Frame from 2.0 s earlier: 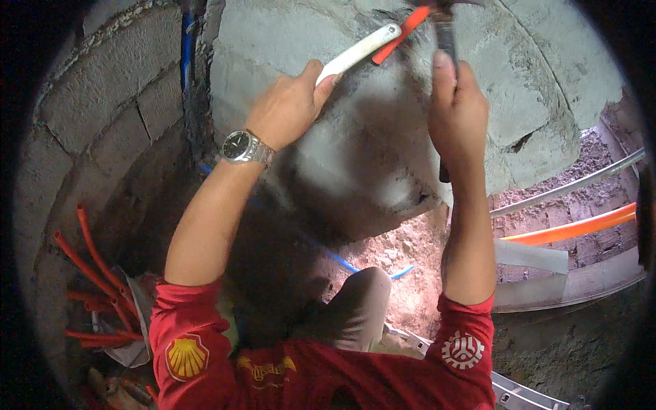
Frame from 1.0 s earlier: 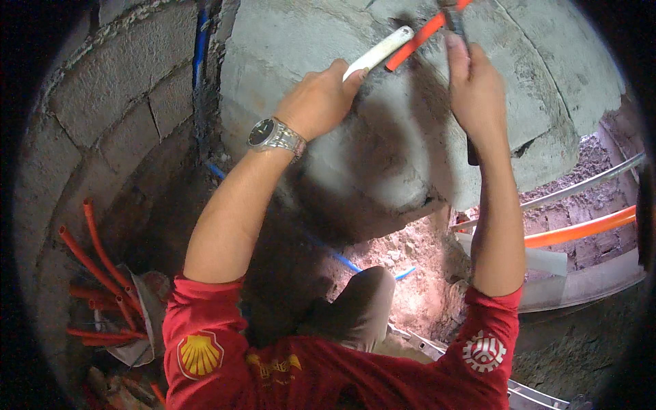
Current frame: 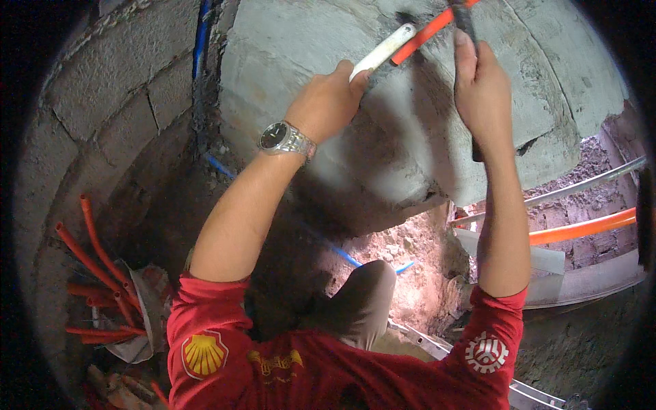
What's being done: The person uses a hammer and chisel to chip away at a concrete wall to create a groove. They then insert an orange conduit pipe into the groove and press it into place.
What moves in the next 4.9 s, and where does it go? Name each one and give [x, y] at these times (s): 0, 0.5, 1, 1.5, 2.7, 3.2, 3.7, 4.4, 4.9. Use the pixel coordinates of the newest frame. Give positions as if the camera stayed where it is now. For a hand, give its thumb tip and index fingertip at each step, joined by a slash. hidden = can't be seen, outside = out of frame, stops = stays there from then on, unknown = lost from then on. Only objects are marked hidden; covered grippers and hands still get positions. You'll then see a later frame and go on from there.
claw hammer with black grip: [465, 29] [448, 39] [470, 44] [448, 51] [359, 218] [360, 217] [382, 200] [449, 145] [475, 95]
white tube with nail chisel: [381, 52] [380, 49] [388, 51] [381, 52] [360, 66] [368, 67] [375, 87] [382, 87] [377, 59]
left hand: [367, 74]/[348, 80] [370, 69]/[350, 79] [372, 65]/[352, 76] [366, 65]/[347, 77] [343, 102]/[329, 100] [351, 102]/[336, 94] [355, 113]/[340, 104] [363, 114]/[350, 104] [360, 87]/[345, 98]
right hand: [449, 40]/[461, 64] [447, 42]/[458, 64] [447, 40]/[458, 59] [445, 58]/[451, 78] [359, 227]/[344, 240] [359, 226]/[348, 232] [375, 213]/[367, 214] [425, 136]/[418, 134] [469, 105]/[457, 116]

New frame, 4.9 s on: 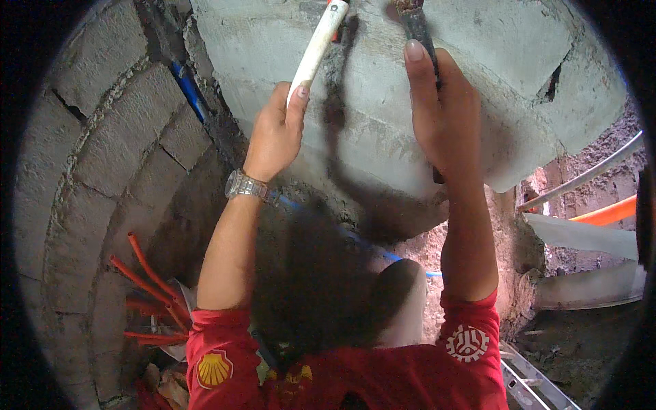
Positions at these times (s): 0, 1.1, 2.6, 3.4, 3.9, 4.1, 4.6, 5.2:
claw hammer with black grip: [419, 36] [417, 27] [317, 252] [305, 264] [306, 266] hidden hidden hidden
white tube with nail chisel: [313, 54] [314, 54] [246, 242] [235, 271] [261, 266] [280, 261] [282, 252] [278, 257]
left hand: [303, 92]/[303, 107] [309, 82]/[301, 101] [242, 262]/[237, 265] [245, 288]/[240, 278] [287, 277]/[280, 275] [309, 273]/[298, 271] [206, 293]/[199, 285] outside
right hand: [408, 53]/[419, 76] [391, 22]/[419, 34] [317, 269]/[320, 269] [306, 276]/[305, 266] [308, 280]/[306, 270] [315, 283]/[314, 278] [298, 267]/[297, 266] [296, 260]/[296, 261]

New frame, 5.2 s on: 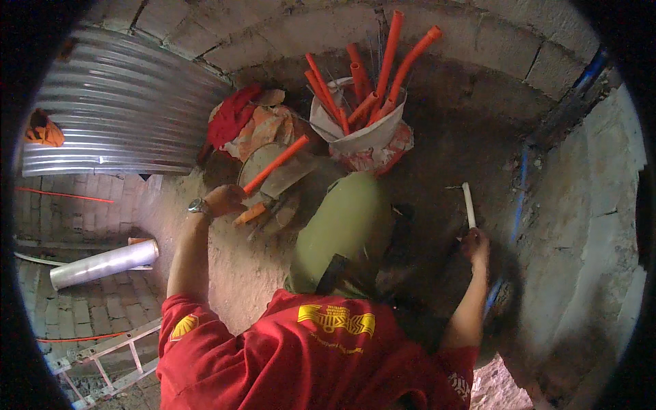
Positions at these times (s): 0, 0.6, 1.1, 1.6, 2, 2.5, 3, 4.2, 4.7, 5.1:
white tube with nail chisel: [469, 207] [477, 207] [488, 223] [505, 251] stops
short orange conduit with flared end: [275, 165] [289, 151] [504, 179] [587, 213] [579, 235] [558, 289] [529, 304] [521, 327] [573, 321] [598, 288]
left hand: [244, 203]/[243, 197] [272, 168]/[270, 165] [432, 119]/[449, 117] [580, 236]/[578, 226] [582, 261]/[579, 258] [552, 298]/[558, 300] [539, 304]/[547, 310] [530, 309]/[538, 318] unknown
right hand: [473, 230]/[470, 228] [477, 229]/[477, 225] [523, 225]/[543, 214] [552, 275]/[533, 268] [529, 270]/[510, 275] [535, 272]/[547, 265] [530, 268]/[539, 261] [519, 272]/[537, 270] [548, 292]/[555, 288] [562, 287]/[570, 284]

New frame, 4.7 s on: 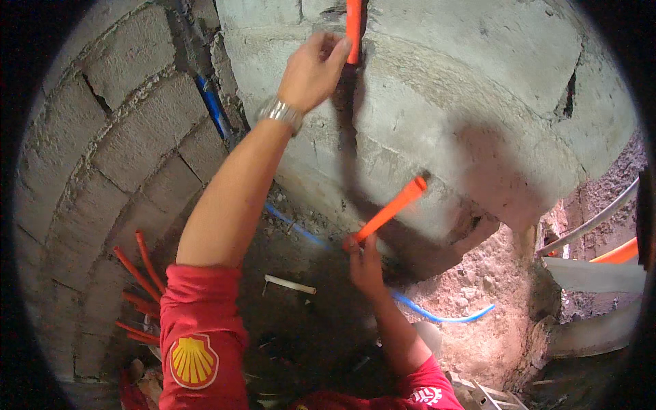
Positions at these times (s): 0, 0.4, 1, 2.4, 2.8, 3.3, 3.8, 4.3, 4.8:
short orange conduit with flared end: [387, 213] [357, 184] [352, 123] [345, 105] [348, 113] [349, 111] [346, 109] [348, 96] [357, 100]
left hand: [348, 45]/[336, 44] [372, 10]/[360, 13] [368, 17]/[352, 24] [367, 14]/[353, 16] [361, 22]/[351, 21] [350, 125]/[339, 120] [349, 148]/[339, 149] [351, 147]/[346, 150] [356, 149]/[347, 152]
right hand: [354, 240]/[356, 230] [350, 227]/[355, 213] [347, 164]/[345, 168] [337, 156]/[345, 151] [325, 270]/[327, 266] [325, 281]/[325, 273] [328, 286]/[330, 280] [332, 288]/[332, 283] [337, 283]/[337, 277]

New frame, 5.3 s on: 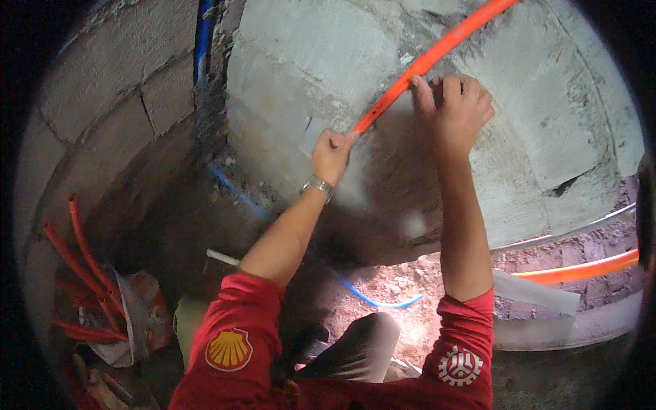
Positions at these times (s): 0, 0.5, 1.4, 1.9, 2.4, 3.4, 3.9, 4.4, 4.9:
short orange conduit with flared end: [384, 102] [391, 107] [400, 92] [393, 94] [401, 82] [406, 81] [397, 87] [394, 98] [405, 87]
long orange conduit pipe: [463, 33] [463, 33] [463, 33] [463, 33] outside outside [487, 7] [458, 38] [476, 27]
left hand: [360, 136]/[343, 146] [364, 141]/[343, 151] [399, 110]/[390, 84] [390, 94]/[391, 79] [395, 91]/[390, 82] [398, 92]/[389, 83] [395, 92]/[387, 84] [404, 93]/[397, 80] [397, 97]/[394, 86]
right hand: [416, 88]/[437, 88] [415, 82]/[430, 85] [415, 90]/[428, 90] [409, 93]/[420, 89] outside unknown

